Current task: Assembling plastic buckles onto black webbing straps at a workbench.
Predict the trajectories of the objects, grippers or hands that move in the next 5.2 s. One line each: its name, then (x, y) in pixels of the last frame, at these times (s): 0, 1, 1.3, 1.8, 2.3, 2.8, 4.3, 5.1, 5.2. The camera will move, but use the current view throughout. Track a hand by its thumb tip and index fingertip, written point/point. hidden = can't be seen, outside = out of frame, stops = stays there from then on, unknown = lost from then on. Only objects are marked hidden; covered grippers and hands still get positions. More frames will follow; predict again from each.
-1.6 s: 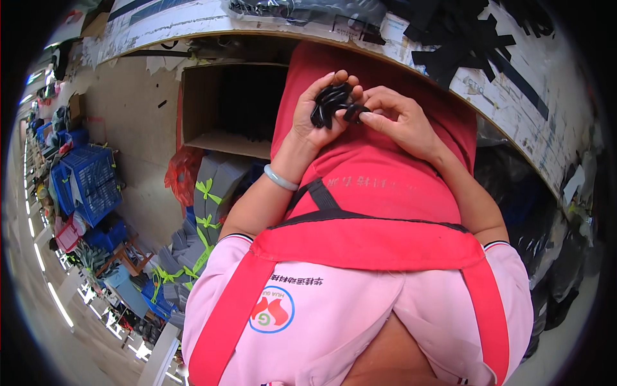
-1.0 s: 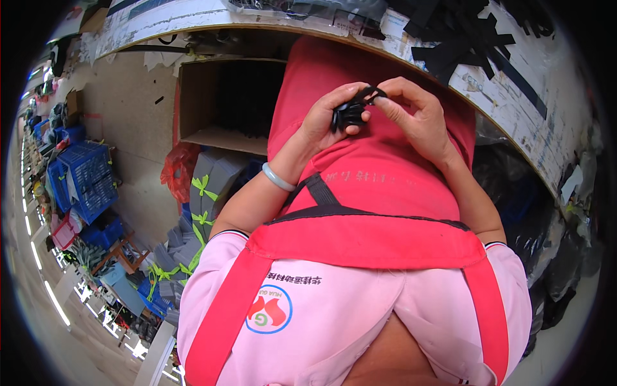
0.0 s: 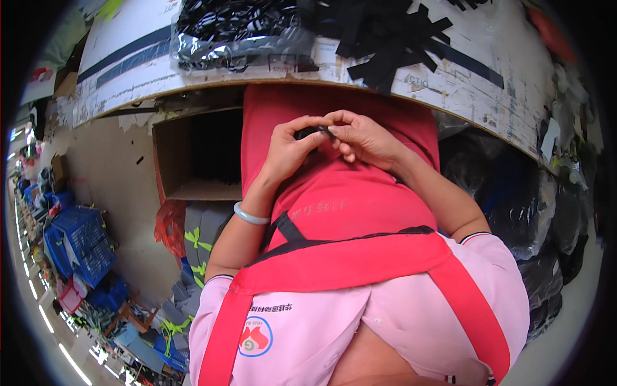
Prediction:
bunch of black plastic buckles: (306, 134) (304, 112) (304, 115) (308, 125) (308, 132) (302, 121) (301, 153) (306, 141) (314, 145)
black plastic buckle: (326, 130) (325, 93) (325, 94) (324, 98) (319, 93) (326, 100) (238, 142) hidden hidden
black webbing strap: (384, 68) (364, 131) (363, 132) (363, 130) (331, 100) (337, 119) (243, 126) hidden hidden
left hand: (324, 135)/(328, 123) (324, 101)/(327, 101) (322, 105)/(322, 100) (321, 114)/(321, 103) (316, 101)/(323, 101) (322, 108)/(322, 105) (290, 119)/(313, 127) (326, 141)/(324, 129) (329, 146)/(329, 139)
right hand: (334, 127)/(326, 126) (342, 99)/(345, 106) (337, 98)/(337, 107) (337, 92)/(330, 97) (344, 107)/(337, 97) (338, 111)/(344, 116) (289, 88)/(284, 63) (337, 135)/(329, 130) (339, 141)/(328, 133)

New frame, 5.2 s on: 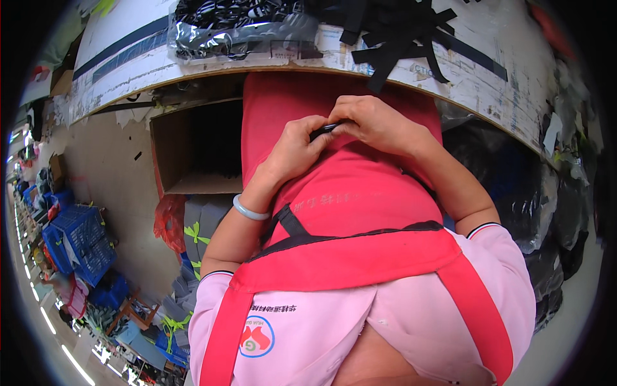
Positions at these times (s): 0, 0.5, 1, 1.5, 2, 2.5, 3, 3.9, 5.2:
bunch of black plastic buckles: (316, 134) (312, 135) (312, 131) (314, 121) (299, 115) (305, 128) (302, 116) (295, 141) (300, 146)
black plastic buckle: (330, 127) (325, 103) (316, 92) (314, 86) (317, 85) (313, 97) (317, 93) (329, 124) hidden
black webbing strap: (386, 64) (369, 77) (342, 119) (344, 120) (339, 114) (320, 105) (327, 114) (326, 139) hidden
left hand: (332, 135)/(332, 128) (315, 102)/(329, 108) (313, 101)/(324, 96) (316, 98)/(318, 89) (319, 101)/(318, 87) (304, 99)/(317, 101) (311, 97)/(312, 91) (322, 131)/(324, 119) (281, 105)/(316, 125)
right hand: (342, 130)/(332, 121) (380, 81)/(373, 70) (335, 103)/(334, 112) (341, 93)/(331, 99) (337, 86)/(329, 93) (325, 101)/(321, 95) (331, 110)/(341, 119) (329, 111)/(330, 119) (316, 127)/(306, 119)

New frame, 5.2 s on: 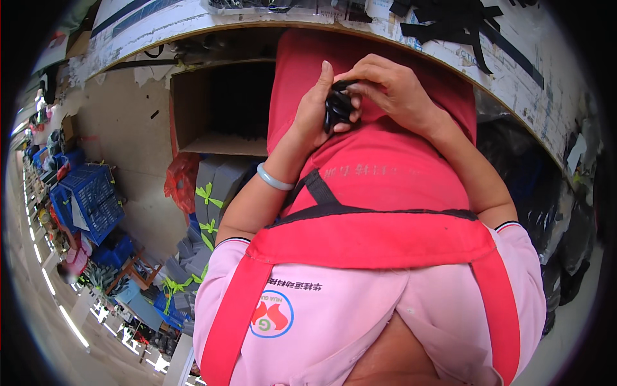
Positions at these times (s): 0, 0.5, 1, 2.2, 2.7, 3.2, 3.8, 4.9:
bunch of black plastic buckles: (336, 109) (333, 115) (339, 115) (336, 72) (337, 80) (340, 94) (333, 72) hidden
black plastic buckle: (342, 86) (361, 85) (364, 85) (358, 48) (363, 61) (357, 61) (360, 56) (371, 95)
black webbing strap: hidden (427, 31) (406, 40) (402, 83) (400, 96) (394, 99) (373, 80) (364, 106)
left hand: (321, 63)/(356, 90) (345, 84)/(355, 95) (351, 83)/(359, 93) (361, 63)/(361, 50) (356, 69)/(360, 58) (349, 65)/(359, 71) (355, 58)/(357, 53) (364, 100)/(369, 89)
right hand: (357, 91)/(348, 80) (384, 85)/(375, 75) (416, 55)/(415, 37) (389, 54)/(385, 64) (382, 50)/(366, 55) (370, 67)/(360, 58) (376, 67)/(380, 74) (373, 83)/(372, 89)

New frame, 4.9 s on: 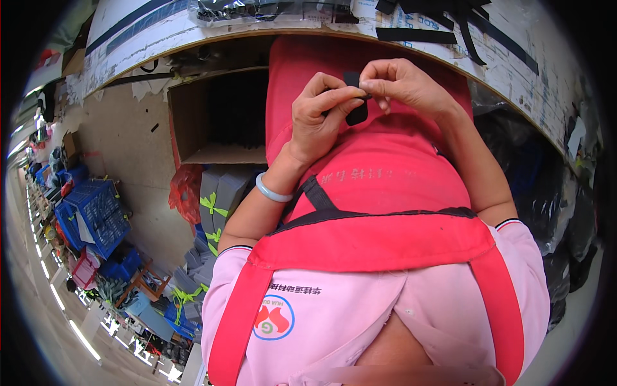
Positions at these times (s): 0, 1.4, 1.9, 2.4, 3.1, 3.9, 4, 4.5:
bunch of black plastic buckles: hidden (314, 102) (343, 98) (332, 93) (341, 72) (347, 87) (343, 88) (338, 87)
black plastic buckle: hidden (332, 93) (360, 95) (345, 59) (356, 43) (356, 54) (354, 59) (351, 48)
black webbing strap: (416, 36) (416, 36) (416, 36) (385, 41) (386, 66) (364, 49) (362, 52) (364, 61)
left hand: (357, 102)/(361, 91) (311, 69)/(325, 66) (366, 101)/(369, 100) (340, 60)/(348, 65) (359, 60)/(358, 51) (347, 49)/(358, 55) (343, 53)/(357, 59) (344, 51)/(344, 46)
right hand: (365, 85)/(364, 91) (350, 94)/(346, 84) (379, 104)/(379, 97) (393, 51)/(390, 41) (375, 41)/(368, 50) (373, 53)/(371, 50) (369, 57)/(367, 56) (373, 65)/(378, 74)

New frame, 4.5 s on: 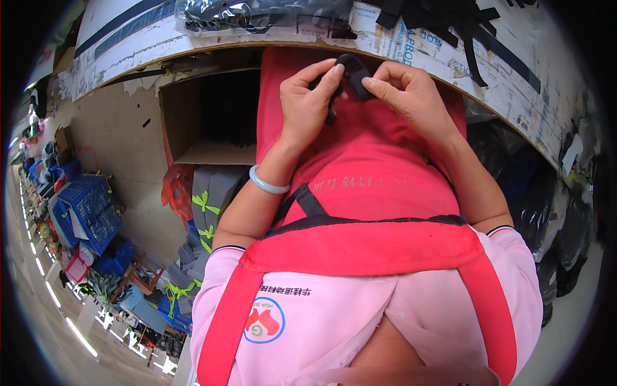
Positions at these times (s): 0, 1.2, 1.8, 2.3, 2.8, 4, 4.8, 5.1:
bunch of black plastic buckles: (332, 104) hidden (322, 121) (328, 131) (331, 120) (325, 91) (326, 95) (337, 102)
black plastic buckle: (347, 63) (376, 115) hidden hidden hidden hidden hidden hidden
black webbing strap: (361, 82) (371, 91) hidden hidden hidden hidden hidden hidden
black plastic buckle: hidden hidden hidden (347, 97) (350, 95) (350, 69) (351, 76) (353, 75)
left hand: (340, 67)/(341, 59) (358, 117)/(372, 110) (303, 79)/(339, 92) (338, 97)/(348, 85) (344, 91)/(350, 94) (349, 82)/(346, 75) (344, 87)/(343, 79) (355, 97)/(353, 90)
right hand: (369, 85)/(374, 94) (377, 72)/(378, 73) (336, 106)/(329, 94) (354, 94)/(340, 78) (429, 28)/(426, 10) (365, 79)/(363, 90) (365, 79)/(365, 89) (364, 75)/(363, 85)

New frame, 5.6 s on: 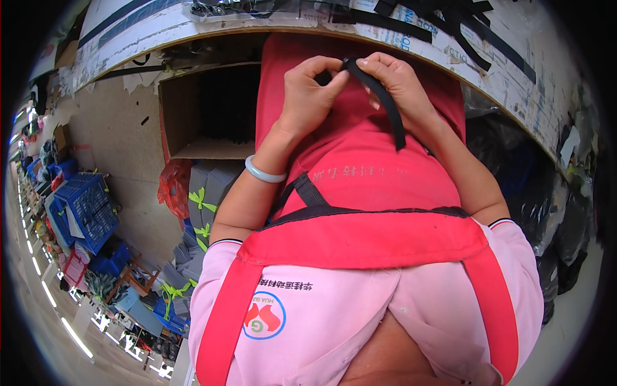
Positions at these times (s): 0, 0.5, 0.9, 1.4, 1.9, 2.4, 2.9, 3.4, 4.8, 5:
bunch of black plastic buckles: (323, 78) (320, 83) (328, 100) (327, 110) (320, 91) (317, 88) (312, 106) (311, 91) (317, 113) (319, 114)
black plastic buckle: (348, 64) (352, 62) (345, 65) (343, 62) (353, 70) (347, 80) (340, 76) (342, 76) (330, 73) (330, 75)
black webbing strap: (388, 101) (381, 101) (380, 105) (362, 84) (360, 92) (351, 90) (342, 90) (345, 89) (339, 90) (340, 95)
left hand: (346, 74)/(345, 71) (345, 81)/(345, 69) (334, 64)/(343, 77) (336, 67)/(343, 72) (345, 80)/(346, 67) (338, 76)/(341, 66) (328, 74)/(331, 63) (339, 86)/(336, 72) (326, 76)/(331, 71) (327, 76)/(329, 70)
right hand: (363, 65)/(362, 76) (362, 62)/(354, 65) (354, 73)/(349, 67) (364, 74)/(366, 79) (361, 76)/(362, 83) (356, 78)/(353, 73) (349, 83)/(338, 71) (352, 76)/(341, 66) (343, 80)/(341, 74) (343, 85)/(343, 73)

